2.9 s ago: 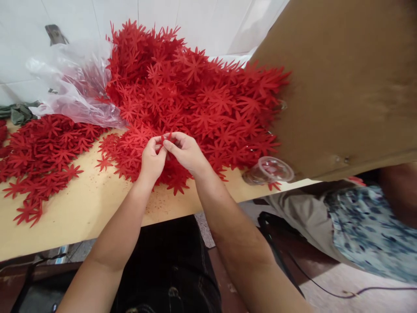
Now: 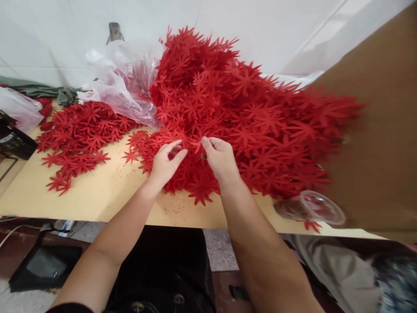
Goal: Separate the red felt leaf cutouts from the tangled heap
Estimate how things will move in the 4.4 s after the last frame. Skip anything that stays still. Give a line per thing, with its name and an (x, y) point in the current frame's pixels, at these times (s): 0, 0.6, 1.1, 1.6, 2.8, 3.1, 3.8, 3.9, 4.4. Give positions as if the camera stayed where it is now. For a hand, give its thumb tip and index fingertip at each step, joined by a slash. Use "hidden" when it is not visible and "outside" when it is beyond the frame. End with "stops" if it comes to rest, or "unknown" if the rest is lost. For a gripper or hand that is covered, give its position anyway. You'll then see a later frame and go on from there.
red felt leaf cutout: (189, 144) (186, 150) (183, 149) (182, 153) hidden hidden hidden hidden hidden
stack of red felt leaf cutouts: hidden hidden hidden hidden hidden hidden (200, 177) (203, 181) (210, 195)
left hand: (182, 151)/(182, 143) (184, 150)/(183, 146) (179, 154)/(180, 155) (186, 157)/(185, 150) (110, 163)/(111, 158) (104, 160)/(111, 159) (197, 173)/(200, 158) (195, 164)/(191, 149) (197, 160)/(189, 145)
right hand: (198, 136)/(202, 150) (180, 153)/(187, 150) (183, 152)/(187, 153) (187, 150)/(191, 157) (218, 177)/(215, 172) (233, 188)/(229, 183) (214, 159)/(192, 150) (209, 163)/(196, 151) (241, 181)/(198, 163)

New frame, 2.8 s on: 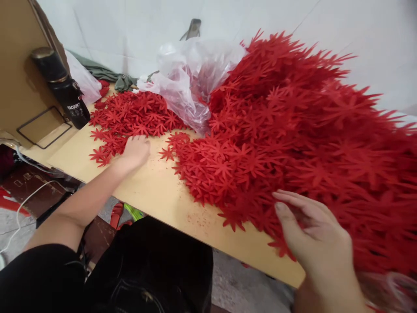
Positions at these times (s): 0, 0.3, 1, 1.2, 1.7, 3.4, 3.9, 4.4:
stack of red felt leaf cutouts: hidden hidden (254, 196) (255, 202) (261, 219) hidden hidden hidden
left hand: (149, 150)/(150, 146) (144, 146)/(150, 147) (250, 190)/(261, 176) (253, 180)/(251, 162) (261, 176)/(250, 157) outside/(392, 186) outside/(361, 168) (409, 218)/(339, 159)
right hand: (276, 204)/(270, 197) (292, 224)/(285, 216) (288, 181)/(252, 164) (277, 184)/(258, 166) (321, 219)/(253, 180) (416, 227)/(361, 177) outside/(359, 176) outside/(348, 174)

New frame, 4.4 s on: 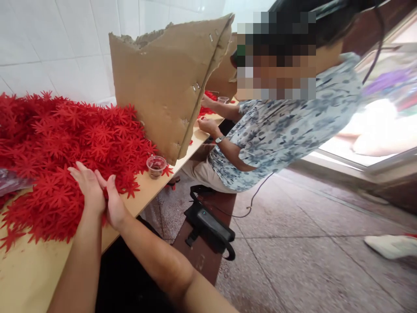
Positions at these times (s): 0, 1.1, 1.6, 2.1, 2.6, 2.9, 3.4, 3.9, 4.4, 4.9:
stack of red felt leaf cutouts: hidden hidden (114, 199) (109, 206) (122, 204) (95, 193) (100, 191) (93, 191) (87, 198) (93, 199)
left hand: (99, 178)/(84, 164) (118, 180)/(102, 164) (102, 176)/(92, 174) (89, 176)/(87, 172) (129, 205)/(121, 188) (95, 192)/(95, 189) unknown

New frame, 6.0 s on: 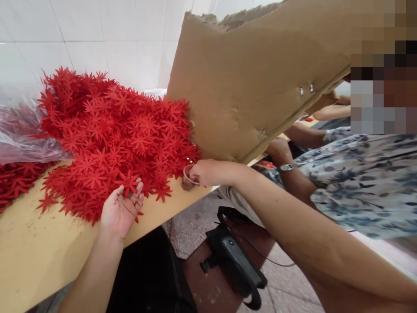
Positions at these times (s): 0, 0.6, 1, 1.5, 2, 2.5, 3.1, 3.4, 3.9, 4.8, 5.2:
stack of red felt leaf cutouts: (129, 183) (130, 182) (118, 184) (100, 200) (98, 195) (117, 177) (111, 187) (119, 178) (111, 176) (102, 176) (105, 173)
left hand: (125, 187)/(131, 178) (120, 183)/(133, 174) (102, 182)/(120, 172) (82, 182)/(111, 170) (73, 178)/(98, 167) (115, 182)/(113, 171) (107, 180)/(107, 179) (109, 180)/(110, 176) (104, 178)/(105, 177) (99, 180)/(95, 178) (83, 174)/(78, 175)
right hand: (199, 181)/(198, 187) (171, 174)/(164, 170) (111, 244)/(104, 212) (91, 212)/(101, 175) (92, 209)/(96, 179) (119, 171)/(117, 169) (109, 184)/(112, 179) (112, 180)/(117, 177) (104, 175)/(109, 180) (94, 176)/(102, 173) (94, 176)/(103, 173)

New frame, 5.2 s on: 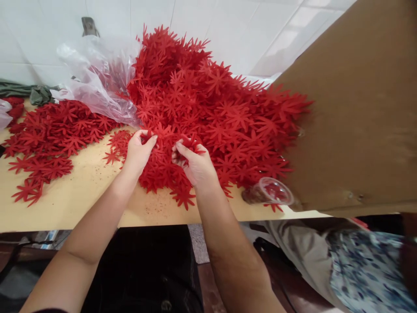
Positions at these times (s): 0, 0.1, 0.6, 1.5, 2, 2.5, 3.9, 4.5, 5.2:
stack of red felt leaf cutouts: (185, 145) (184, 144) (175, 137) (178, 136) (174, 138) (152, 134) (148, 138) (161, 137) (168, 138)
left hand: (157, 138)/(153, 138) (159, 141)/(154, 139) (152, 141)/(148, 140) (145, 136)/(145, 127) (166, 143)/(160, 135) (157, 139)/(155, 138) (147, 132)/(143, 139) (161, 142)/(158, 144) (165, 144)/(166, 141)
right hand: (176, 143)/(179, 145) (173, 141)/(177, 142) (164, 138)/(169, 137) (186, 122)/(172, 125) (187, 119)/(166, 129) unknown

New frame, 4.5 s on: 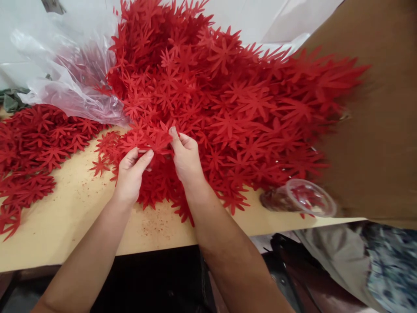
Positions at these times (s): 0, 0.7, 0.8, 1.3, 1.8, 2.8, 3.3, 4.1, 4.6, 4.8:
stack of red felt leaf cutouts: (151, 143) (159, 144) (158, 142) (145, 137) (148, 137) (153, 136) (141, 141) (154, 144) (139, 137) (143, 138)
left hand: (151, 151)/(148, 152) (157, 153)/(157, 148) (156, 150)/(156, 146) (147, 142)/(139, 145) (148, 144)/(145, 145) (152, 145)/(146, 136) (133, 138)/(125, 144) (151, 148)/(147, 148) (137, 140)/(131, 143) (145, 144)/(141, 145)
right hand: (169, 127)/(163, 143) (158, 133)/(148, 138) (159, 132)/(147, 135) (174, 125)/(175, 114) (150, 144)/(154, 132) (156, 141)/(160, 134) (156, 142)/(157, 131) (160, 135)/(161, 131) (164, 133)/(164, 123) (148, 144)/(148, 132)

